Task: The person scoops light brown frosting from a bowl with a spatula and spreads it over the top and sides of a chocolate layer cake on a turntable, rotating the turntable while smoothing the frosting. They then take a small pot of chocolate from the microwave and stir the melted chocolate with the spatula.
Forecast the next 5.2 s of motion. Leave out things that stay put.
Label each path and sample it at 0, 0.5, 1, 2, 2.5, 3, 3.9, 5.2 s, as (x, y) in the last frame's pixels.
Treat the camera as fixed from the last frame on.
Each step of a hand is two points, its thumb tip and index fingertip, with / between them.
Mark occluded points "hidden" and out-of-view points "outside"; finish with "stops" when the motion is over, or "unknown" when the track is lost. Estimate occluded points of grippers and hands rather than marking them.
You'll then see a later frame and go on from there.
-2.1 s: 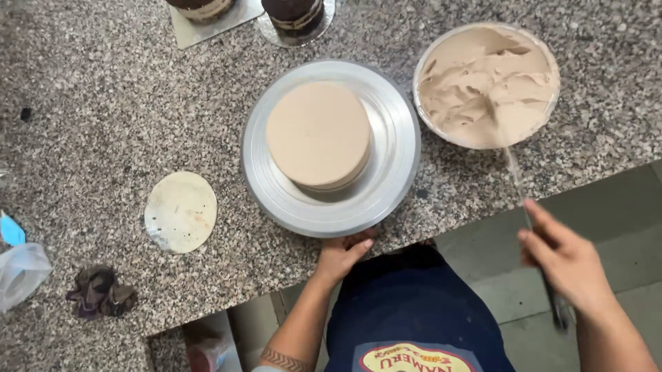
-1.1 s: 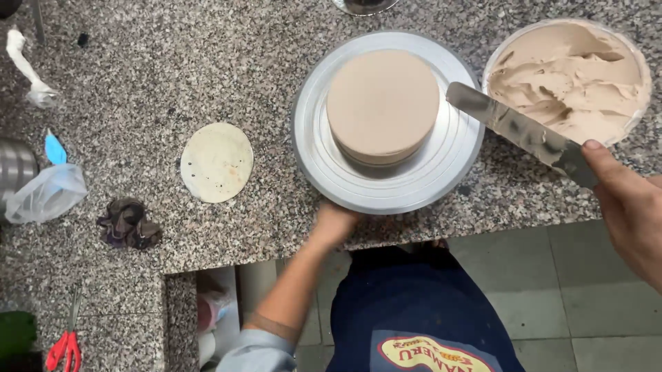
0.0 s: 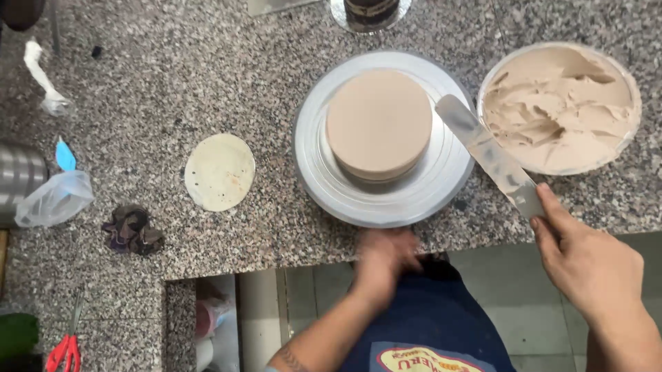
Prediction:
round silver cake turntable: (385, 139) (386, 136) (372, 139) hidden hidden hidden hidden hidden
round cake with light brown frosting: (379, 124) (379, 121) (363, 123) hidden hidden hidden hidden hidden
wide steel frosting spatula with black handle: (514, 184) (510, 179) (647, 193) hidden hidden hidden hidden hidden
left hand: (364, 230)/(381, 222) (443, 272)/(442, 262) (384, 231)/(384, 218) (360, 354)/(345, 343) outside outside outside outside
right hand: (535, 225)/(542, 190) (532, 219)/(537, 184) (649, 238)/(654, 227) (457, 297)/(438, 283) unknown

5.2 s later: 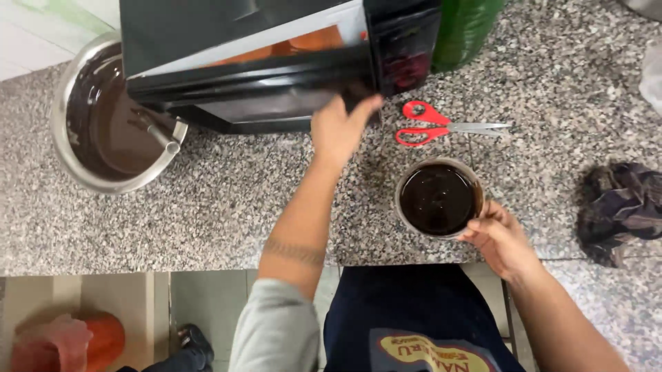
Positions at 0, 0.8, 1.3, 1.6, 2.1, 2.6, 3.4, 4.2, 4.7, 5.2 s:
black microwave door: (259, 98) (152, 95) stops
small clear plastic pot of melted chocolate: (440, 198) (375, 188) (375, 188) (375, 188) (375, 188) (375, 188) (349, 212) (348, 233) (360, 233) (359, 235)
narrow chocolate-stained spatula with black handle: outside outside outside outside (393, 164) (429, 185) (425, 202) (401, 207) (415, 204) (417, 208)
left hand: (381, 103)/(358, 104) (374, 148)/(368, 142) outside (177, 34)/outside (347, 179)/(358, 172) (314, 156)/(317, 152) (314, 218)/(318, 231) (310, 241)/(317, 251) (325, 237)/(324, 239) (339, 218)/(337, 219)
right hand: (475, 222)/(478, 217) (452, 276)/(447, 264) unknown

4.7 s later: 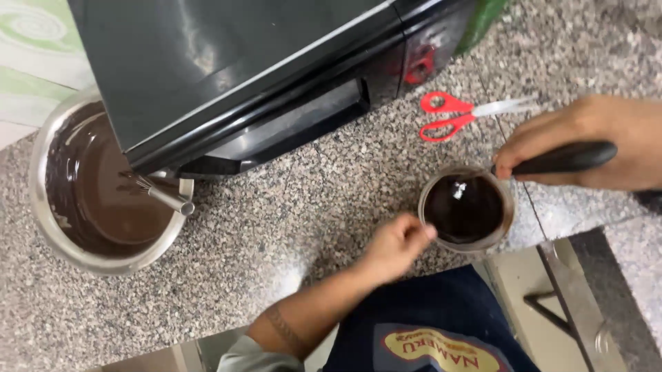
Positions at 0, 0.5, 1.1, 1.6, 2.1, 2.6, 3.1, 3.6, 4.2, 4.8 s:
small clear plastic pot of melted chocolate: (465, 210) (462, 213) (463, 209) (465, 204) (466, 205) (459, 204) (454, 190) (452, 185) (446, 173) (448, 167)
narrow chocolate-stained spatula with black handle: (505, 169) (503, 174) (507, 168) (506, 162) (504, 163) (497, 160) (503, 184) (498, 184) (512, 185) (571, 212)
left hand: (431, 224)/(420, 227) (436, 203)/(425, 206) (430, 213)/(424, 217) (470, 163)/(454, 169) (467, 159)/(455, 166) (424, 214)/(421, 217) (419, 196)/(414, 200) (416, 189)/(414, 193) (413, 175)/(411, 179) (411, 170)/(409, 176)
right hand: (527, 187)/(502, 179) (533, 185)/(501, 178) (537, 179)/(507, 171) (534, 175)/(505, 166) (528, 181)/(501, 165) (510, 181)/(494, 167) (509, 193)/(487, 187) (509, 195)/(485, 183) (558, 240)/(540, 214) (618, 260)/(587, 222)

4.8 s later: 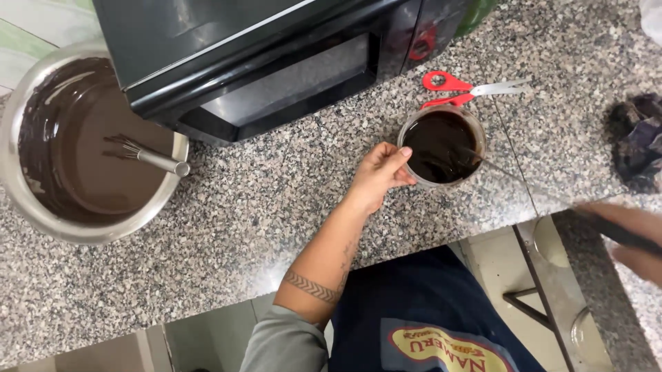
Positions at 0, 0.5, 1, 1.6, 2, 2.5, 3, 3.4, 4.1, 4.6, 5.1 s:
small clear plastic pot of melted chocolate: (442, 146) (436, 145) (446, 173) (457, 174) (459, 180) (463, 186) (466, 195) (471, 194) (459, 188) (470, 185) (464, 182)
narrow chocolate-stained spatula with black handle: (553, 195) (549, 187) (546, 179) (510, 133) (516, 132) (521, 139) (527, 150) (523, 147) (521, 149) (542, 150) (546, 166)
left hand: (405, 149)/(402, 156) (401, 150)/(397, 157) (407, 144)/(412, 155) (420, 181)/(416, 192) (427, 203)/(425, 211) (432, 195)/(426, 204) (440, 183)/(427, 188) (453, 160)/(441, 166) (430, 204)/(428, 218) (434, 207)/(431, 209) (436, 215)/(425, 157)

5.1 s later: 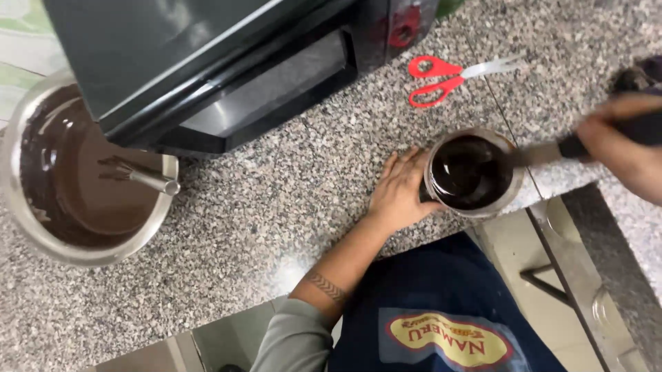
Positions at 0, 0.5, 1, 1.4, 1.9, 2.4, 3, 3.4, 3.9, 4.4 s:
small clear plastic pot of melted chocolate: (473, 173) (473, 170) (474, 174) (478, 172) (477, 170) (478, 174) (484, 174) (483, 168) (494, 164) (470, 153)
narrow chocolate-stained spatula with black handle: (561, 150) (561, 169) (551, 181) (560, 148) (567, 141) (575, 163) (565, 147) (562, 176) (540, 218) (513, 207)
left hand: (445, 209)/(429, 148) (442, 206)/(426, 148) (441, 208)/(427, 151) (445, 205)/(430, 151) (447, 206)/(430, 152) (448, 208)/(433, 154) (450, 207)/(435, 153) (449, 204)/(433, 150) (443, 132)/(450, 135) (442, 128)/(436, 140)
right hand: (576, 143)/(569, 148) (569, 167)/(560, 165) (559, 173)/(549, 167) (584, 140)/(575, 139) (580, 142)/(574, 139) (575, 167)/(571, 169) (579, 145)/(566, 141) (570, 167)/(560, 164) (550, 226)/(531, 211) (524, 224)/(506, 204)

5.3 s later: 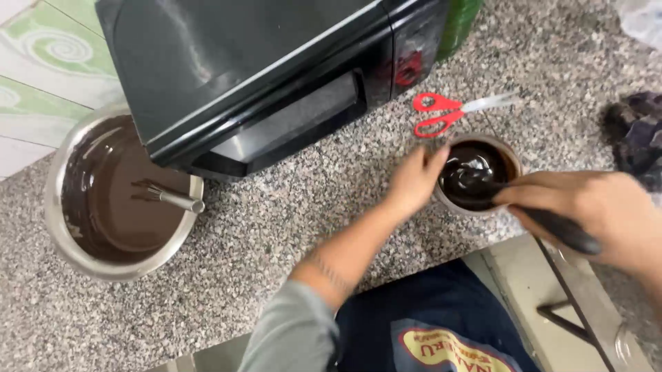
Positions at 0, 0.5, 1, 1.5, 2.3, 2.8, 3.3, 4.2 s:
small clear plastic pot of melted chocolate: (476, 176) (476, 165) (472, 166) (472, 170) (473, 194) (473, 203) (473, 202) (466, 197)
narrow chocolate-stained spatula with black handle: (517, 205) (536, 183) (530, 208) (500, 213) (521, 152) (521, 158) (520, 156) (510, 151)
left hand: (444, 155)/(435, 171) (442, 178)/(443, 188) (434, 168)/(433, 177) (437, 146)/(441, 155) (437, 193)/(429, 201) (460, 171)/(444, 179) (483, 158)/(471, 164) (431, 211)/(429, 220)
right hand: (516, 223)/(502, 199) (530, 210)/(514, 188) (533, 222)/(517, 202) (509, 231)/(494, 216) (542, 164)/(512, 155) (542, 173)/(509, 169) (541, 173)/(514, 169) (529, 166)/(498, 160)

